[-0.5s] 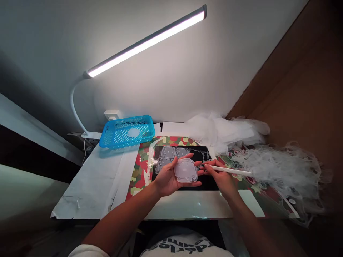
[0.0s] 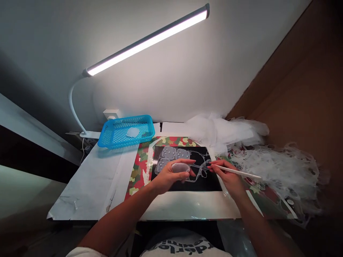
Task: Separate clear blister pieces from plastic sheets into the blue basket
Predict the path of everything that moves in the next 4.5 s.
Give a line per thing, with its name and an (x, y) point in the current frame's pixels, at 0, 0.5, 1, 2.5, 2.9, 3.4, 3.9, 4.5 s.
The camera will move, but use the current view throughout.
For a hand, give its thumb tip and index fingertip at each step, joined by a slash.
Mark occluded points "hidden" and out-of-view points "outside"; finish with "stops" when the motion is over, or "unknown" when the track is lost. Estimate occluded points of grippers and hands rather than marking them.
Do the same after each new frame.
white pen-like tool: (236, 172) (196, 161) (193, 161) (226, 153) (224, 159) (228, 171) (201, 175) (195, 180)
bunch of clear blister pieces: (181, 168) hidden hidden (191, 160) (185, 166) (133, 128) (132, 131) (132, 131)
left hand: (185, 169)/(193, 162) (169, 174)/(178, 163) (171, 173)/(179, 162) (183, 156)/(190, 152) (179, 158)/(187, 156) (138, 124)/(134, 121) (173, 187)/(180, 175) (171, 186)/(180, 175)
right hand: (211, 165)/(211, 166) (183, 161)/(185, 164) (182, 161)/(185, 164) (211, 151)/(213, 155) (205, 157)/(208, 163) (210, 167)/(211, 170) (187, 173)/(190, 178) (183, 176)/(183, 180)

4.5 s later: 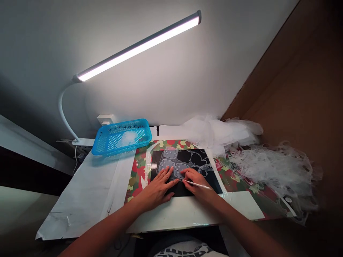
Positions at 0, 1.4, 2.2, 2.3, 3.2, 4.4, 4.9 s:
white pen-like tool: (196, 184) (218, 168) (207, 161) (196, 160) (190, 168) (225, 172) (212, 209)
clear plastic blister sheet: (176, 164) (170, 161) (183, 168) (181, 167) (179, 166) stops
clear blister piece: hidden (170, 156) (179, 157) (177, 157) (176, 157) (190, 174) (191, 174)
left hand: (171, 192)/(179, 180) (179, 166)/(186, 167) (176, 175)/(178, 163) (182, 190)/(184, 173) (179, 186)/(180, 172) (182, 170)/(188, 166) (184, 170)/(191, 167)
right hand: (183, 181)/(183, 185) (198, 167)/(201, 171) (193, 160)/(194, 163) (184, 162)/(187, 165) (178, 165)/(178, 168) (205, 168)/(209, 174) (191, 185)/(191, 188)

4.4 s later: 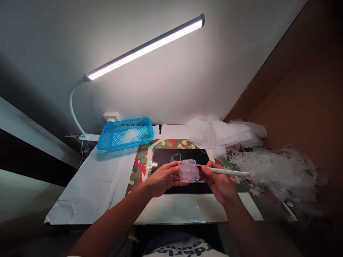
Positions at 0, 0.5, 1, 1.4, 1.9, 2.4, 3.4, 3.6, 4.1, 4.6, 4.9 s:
white pen-like tool: (224, 171) (209, 207) (224, 196) (226, 219) (225, 179) (211, 187) (211, 177) (198, 185) (193, 188) (222, 154) (225, 157)
clear plastic blister sheet: (178, 164) (178, 164) (178, 164) (178, 164) (178, 164) (178, 164) (181, 172) (180, 171) (180, 170) (191, 172) (193, 172)
clear blister piece: (189, 171) (190, 171) (189, 174) (187, 172) (182, 168) (187, 171) hidden hidden hidden hidden hidden
clear blister piece: hidden hidden hidden hidden hidden hidden (179, 172) (178, 172) (177, 172) (197, 155) (197, 158)
left hand: (182, 167)/(187, 164) (184, 167)/(191, 165) (181, 168)/(189, 166) (180, 167)/(186, 163) (174, 162)/(180, 159) (180, 165)/(184, 162) (175, 197)/(179, 183) (173, 195)/(179, 182) stops
right hand: (204, 167)/(208, 173) (190, 183)/(189, 185) (202, 173)/(203, 175) (203, 191)/(204, 194) (208, 169)/(209, 175) (198, 164)/(196, 171) (195, 170)/(188, 172) (182, 181)/(182, 182) (180, 182)/(182, 186) (204, 152)/(208, 157) (208, 154)/(211, 158)

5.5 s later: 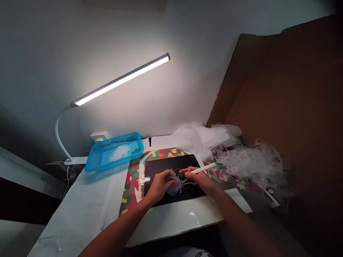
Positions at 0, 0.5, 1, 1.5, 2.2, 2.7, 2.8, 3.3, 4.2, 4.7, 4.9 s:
white pen-like tool: (201, 169) (217, 173) (290, 171) (246, 176) (215, 178) (219, 178) (219, 177) (220, 179) (185, 175) (208, 223) (230, 190)
clear plastic blister sheet: (181, 181) (194, 176) hidden hidden hidden hidden hidden hidden hidden hidden hidden
clear blister piece: (173, 186) (164, 175) (170, 175) (169, 174) (165, 171) (166, 172) (166, 172) (162, 169) hidden hidden hidden
large clear plastic blister sheet: hidden hidden hidden hidden hidden hidden hidden hidden (181, 159) (176, 199) (194, 214)
left hand: (176, 182)/(175, 181) (165, 172)/(162, 176) (156, 162)/(168, 163) (151, 162)/(166, 161) (149, 164)/(167, 163) (148, 163)/(167, 161) (148, 163)/(167, 161) (150, 160)/(161, 157) (159, 156)/(167, 157) (157, 195)/(172, 200) (166, 234)/(181, 210)
right hand: (186, 174)/(190, 178) (202, 168)/(207, 174) (264, 157)/(269, 162) (222, 161)/(225, 166) (191, 170)/(192, 174) (201, 166)/(204, 168) (201, 166)/(204, 169) (203, 165)/(203, 167) (176, 167)/(175, 166) (191, 211)/(190, 210) (203, 177)/(201, 180)

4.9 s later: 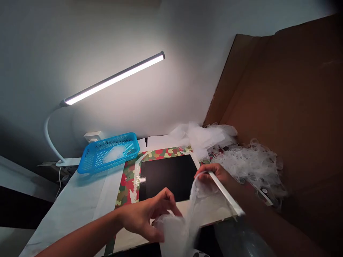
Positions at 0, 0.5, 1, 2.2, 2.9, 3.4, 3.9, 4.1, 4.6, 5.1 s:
white pen-like tool: (225, 192) (207, 170) (218, 163) (203, 180) (209, 167) (215, 156) (206, 159) (185, 175) (184, 174) (195, 161)
large clear plastic blister sheet: (188, 218) (166, 154) (169, 180) (167, 182) (166, 181) (167, 180) (167, 183) (165, 183) (165, 182) (167, 184)
stack of clear blister pieces: hidden hidden hidden (185, 170) (188, 165) (191, 161) (179, 160) (169, 171) (169, 170) (177, 161)
left hand: (159, 240)/(175, 214) (141, 173)/(144, 171) (185, 193)/(186, 178) (184, 197)/(187, 181) (186, 191)/(187, 181) (187, 183)/(186, 183) (169, 193)/(172, 181) (169, 194)/(173, 181) (168, 198)/(174, 186) (168, 199)/(175, 186)
right hand: (198, 179)/(196, 182) (194, 165)/(191, 164) (206, 157)/(196, 162) (188, 179)/(190, 183) unknown

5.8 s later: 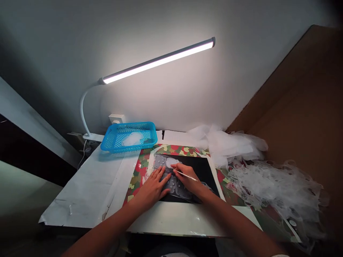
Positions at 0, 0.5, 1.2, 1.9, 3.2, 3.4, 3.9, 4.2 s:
white pen-like tool: (185, 175) (182, 172) (228, 150) (167, 168) (222, 172) (225, 176) (231, 181) (231, 182)
large clear plastic blister sheet: (171, 178) (169, 178) (177, 184) (170, 186) (185, 190) stops
stack of clear blister pieces: (171, 163) (170, 165) (206, 149) (158, 161) (183, 172) (185, 177) (186, 180) (169, 159)
left hand: (169, 189)/(171, 174) (168, 190)/(171, 175) (167, 192)/(172, 178) (156, 184)/(157, 172) (175, 159)/(185, 160) (178, 168)/(185, 163) (178, 170)/(186, 165) (162, 152)/(165, 146)
right hand: (175, 170)/(171, 168) (172, 172)/(174, 176) (213, 144)/(217, 151) (158, 168)/(159, 172) (198, 167)/(204, 173) (200, 171)/(204, 177) (202, 175)/(207, 180) (208, 176)/(211, 183)

